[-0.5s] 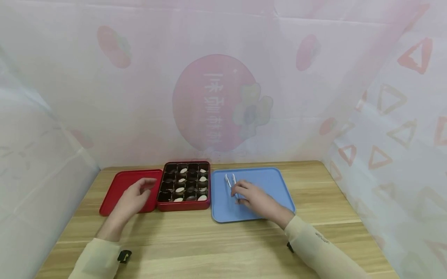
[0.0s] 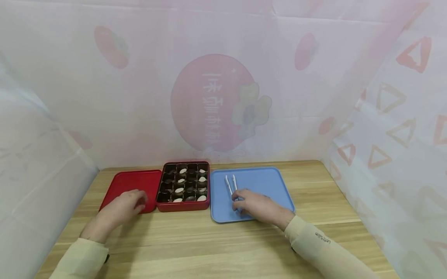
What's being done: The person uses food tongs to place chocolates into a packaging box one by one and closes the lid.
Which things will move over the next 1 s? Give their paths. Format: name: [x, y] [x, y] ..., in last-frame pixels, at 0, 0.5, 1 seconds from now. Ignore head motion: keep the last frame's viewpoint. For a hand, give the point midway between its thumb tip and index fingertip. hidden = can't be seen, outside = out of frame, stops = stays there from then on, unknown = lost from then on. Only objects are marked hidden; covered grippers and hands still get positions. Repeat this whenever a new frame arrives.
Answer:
left hand: [140, 204] [136, 211] [132, 201]

